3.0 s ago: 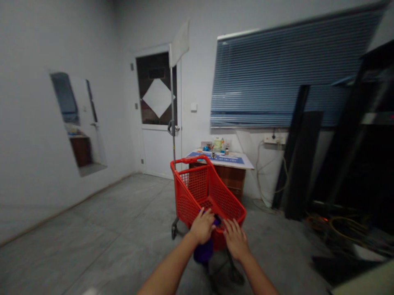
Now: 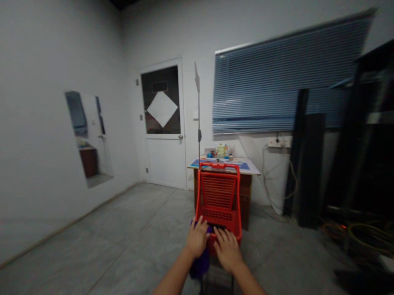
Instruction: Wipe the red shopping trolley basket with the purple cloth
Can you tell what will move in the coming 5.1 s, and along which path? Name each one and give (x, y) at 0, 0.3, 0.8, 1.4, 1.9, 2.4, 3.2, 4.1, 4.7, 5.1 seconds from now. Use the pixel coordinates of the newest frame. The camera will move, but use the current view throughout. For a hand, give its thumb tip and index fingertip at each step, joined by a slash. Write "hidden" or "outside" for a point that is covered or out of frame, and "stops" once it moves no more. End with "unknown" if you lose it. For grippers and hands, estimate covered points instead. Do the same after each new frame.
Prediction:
purple cloth: (201, 259) (202, 260) (198, 262) (198, 261) (198, 259) (202, 260) (201, 260) (206, 257) (204, 253) (192, 236)
left hand: (207, 233)/(210, 225) (207, 234)/(209, 225) (204, 233)/(206, 224) (208, 233)/(210, 226) (206, 231)/(208, 224) (209, 231)/(211, 224) (208, 231)/(209, 223) (209, 219)/(209, 214) (205, 231)/(209, 216) (212, 232)/(214, 221)

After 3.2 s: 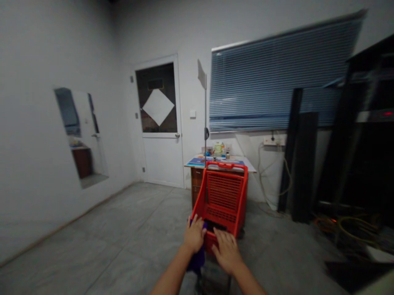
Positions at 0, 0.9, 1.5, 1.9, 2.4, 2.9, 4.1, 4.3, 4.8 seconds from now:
purple cloth: (198, 257) (202, 254) (201, 250) (189, 234) (189, 233) (201, 242) (200, 235) (204, 242) (198, 242)
left hand: (204, 228)/(206, 221) (206, 217)/(205, 212) (202, 228)/(206, 214) (208, 230)/(210, 219) (209, 233)/(211, 223) (211, 236)/(213, 224) (207, 235)/(213, 226) (208, 236)/(214, 226) (200, 233)/(205, 225)
right hand: (213, 245)/(213, 229) (214, 245)/(215, 229) (214, 246)/(214, 230) (214, 245)/(214, 230) (222, 238)/(221, 227) (221, 239)/(219, 227) (220, 239)/(219, 227) (221, 239)/(219, 227) (220, 235)/(218, 223)

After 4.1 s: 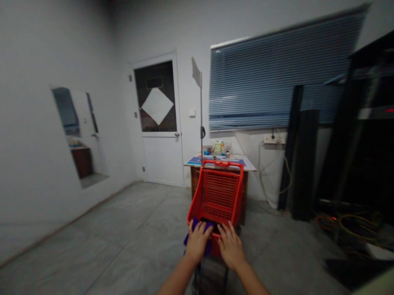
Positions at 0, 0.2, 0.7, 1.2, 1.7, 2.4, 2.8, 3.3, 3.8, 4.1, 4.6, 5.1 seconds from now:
red shopping trolley: (217, 205) (216, 205) (216, 204) (214, 203) (220, 206) (225, 207) (226, 208) (225, 208) (223, 206) (224, 207) (232, 210) (241, 214)
purple cloth: (199, 234) (203, 241) (197, 242) (200, 243) (198, 245) (195, 247) (198, 248) (199, 248) (196, 244) (197, 249) stops
left hand: (207, 234)/(212, 225) (207, 235)/(213, 225) (199, 232)/(205, 224) (203, 233)/(209, 225) (202, 235)/(207, 228) (200, 233)/(206, 226) (199, 235)/(206, 227) (202, 235)/(208, 229) (198, 232)/(204, 225) (199, 233)/(205, 225) (201, 234)/(207, 227) (203, 231)/(208, 226)
right hand: (219, 238)/(218, 225) (220, 238)/(218, 226) (219, 234)/(217, 222) (221, 232)/(219, 223) (215, 237)/(215, 227) (216, 239)/(214, 230) (216, 239)/(215, 230) (217, 235)/(215, 227) (220, 229)/(219, 221) (219, 229)/(219, 222) (218, 231)/(220, 224) (219, 233)/(222, 226)

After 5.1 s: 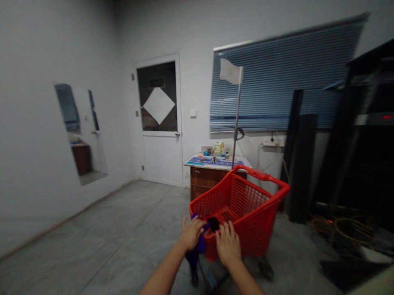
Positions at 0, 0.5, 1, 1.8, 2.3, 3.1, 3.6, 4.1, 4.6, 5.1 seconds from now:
red shopping trolley: (240, 214) (244, 217) (246, 218) (244, 217) (245, 216) (251, 222) (253, 223) (252, 223) (254, 224) (255, 225)
purple cloth: (197, 247) (198, 246) (202, 248) (200, 248) (202, 241) (200, 239) (200, 233) (202, 231) stops
left hand: (202, 230)/(207, 225) (204, 230)/(210, 224) (205, 231)/(211, 225) (204, 232)/(210, 225) (207, 229)/(213, 224) (202, 228)/(208, 220) (205, 229)/(214, 220) stops
right hand: (218, 232)/(221, 225) (218, 233)/(221, 226) (218, 234)/(221, 226) (224, 227)/(224, 221) (225, 224)/(225, 216) (229, 223)/(228, 216) (230, 224)/(228, 219) stops

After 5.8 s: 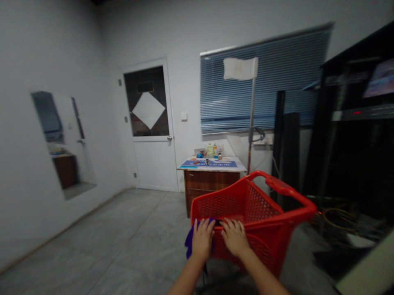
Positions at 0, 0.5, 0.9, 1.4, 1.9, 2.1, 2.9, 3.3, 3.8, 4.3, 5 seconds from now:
purple cloth: (193, 239) (193, 237) (197, 236) (198, 235) (198, 234) (203, 233) (202, 232) (201, 234) (204, 234) (204, 233) (218, 231)
left hand: (210, 230)/(214, 221) (209, 232)/(214, 221) (201, 233)/(208, 221) (208, 232)/(216, 221) (208, 233)/(216, 220) (215, 233)/(223, 220) (210, 233)/(219, 219) (211, 231)/(219, 219) (215, 233)/(224, 220) (214, 234)/(223, 221) (219, 237)/(229, 222)
right hand: (223, 230)/(220, 222) (222, 230)/(220, 221) (239, 223)/(237, 214) (239, 225)/(235, 218) (238, 224)/(235, 217) (238, 223)/(234, 217) (234, 225)/(230, 216) (231, 230)/(227, 218) (231, 230)/(227, 218) (229, 231)/(226, 219) (237, 233)/(233, 221)

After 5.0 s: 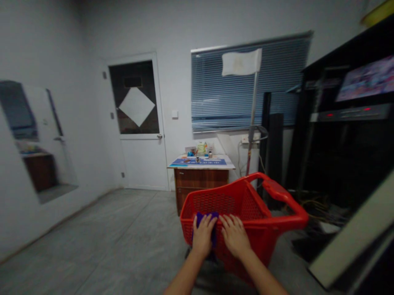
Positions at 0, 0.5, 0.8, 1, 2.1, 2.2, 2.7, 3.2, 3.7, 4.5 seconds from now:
red shopping trolley: (240, 225) (235, 223) (233, 220) (234, 221) (233, 221) (234, 221) (232, 221) (232, 221) (232, 220) (227, 219)
purple cloth: (206, 228) (196, 229) (202, 225) (197, 227) (208, 227) (208, 228) (214, 227) (209, 227) (213, 228) (207, 226)
left hand: (207, 233)/(216, 218) (201, 229)/(211, 216) (202, 228)/(211, 216) (200, 229)/(209, 215) (210, 227)/(217, 215) (207, 225)/(215, 215) (213, 227)/(221, 215) (209, 228)/(217, 215) (215, 222)/(220, 214) (207, 221)/(214, 212)
right hand: (223, 228)/(220, 217) (220, 226)/(217, 215) (220, 224)/(217, 214) (224, 223)/(221, 213) (223, 224)/(221, 212) (224, 224)/(223, 211) (227, 223)/(227, 213) (226, 223)/(226, 212) (224, 224)/(225, 212) (227, 221)/(227, 210)

